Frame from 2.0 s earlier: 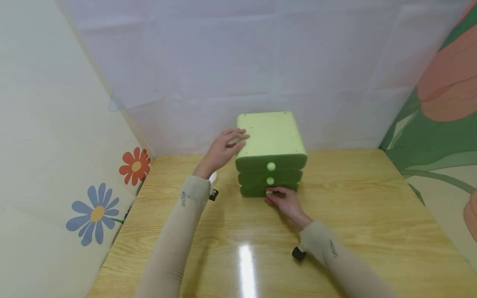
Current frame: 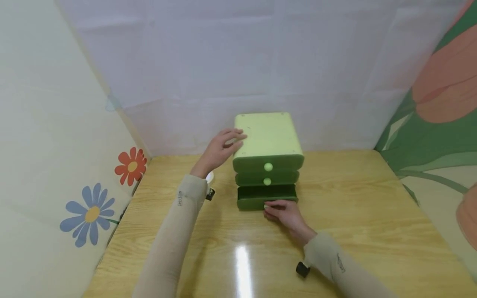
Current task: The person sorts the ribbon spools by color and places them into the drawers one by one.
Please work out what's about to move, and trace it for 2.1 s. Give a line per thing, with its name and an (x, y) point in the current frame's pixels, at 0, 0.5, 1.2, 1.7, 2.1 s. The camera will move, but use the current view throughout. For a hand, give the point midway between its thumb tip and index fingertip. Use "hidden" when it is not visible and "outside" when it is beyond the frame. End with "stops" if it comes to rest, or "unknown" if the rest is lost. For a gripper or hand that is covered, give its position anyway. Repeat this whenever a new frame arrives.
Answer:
green bottom drawer with round knob: (267, 199) (268, 202) (268, 206) (269, 209) (269, 211)
right hand: (257, 207) (259, 215) (259, 223) (260, 229) (260, 233)

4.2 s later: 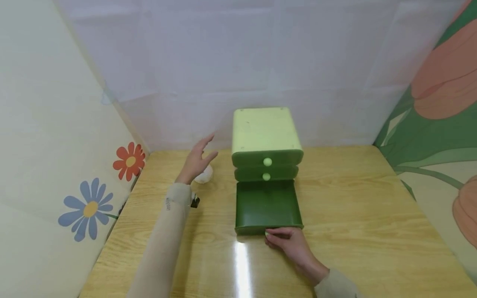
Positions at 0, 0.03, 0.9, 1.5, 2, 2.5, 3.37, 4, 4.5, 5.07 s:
white spool with pale yellow ribbon: (203, 174) (203, 174) (204, 172) (206, 172) (213, 178) (229, 196) (254, 204) (259, 207) (260, 207) (261, 203)
left hand: (208, 143) (206, 145) (201, 172) (202, 172) (209, 180) (225, 199) (251, 206) (257, 208) (261, 202) (250, 157)

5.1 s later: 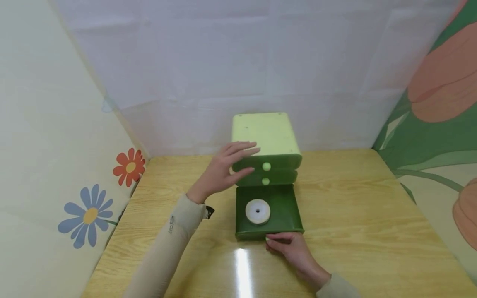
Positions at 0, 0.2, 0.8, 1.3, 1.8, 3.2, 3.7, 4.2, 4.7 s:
green bottom drawer with round knob: (268, 214) (269, 213) (268, 213) (269, 213) (268, 212) (266, 202) (265, 199) (265, 196) (265, 194)
left hand: (249, 161) (243, 144) (233, 137) stops
right hand: (259, 239) (259, 239) (259, 239) (259, 239) (259, 237) (257, 217) (257, 208) (256, 202) (255, 198)

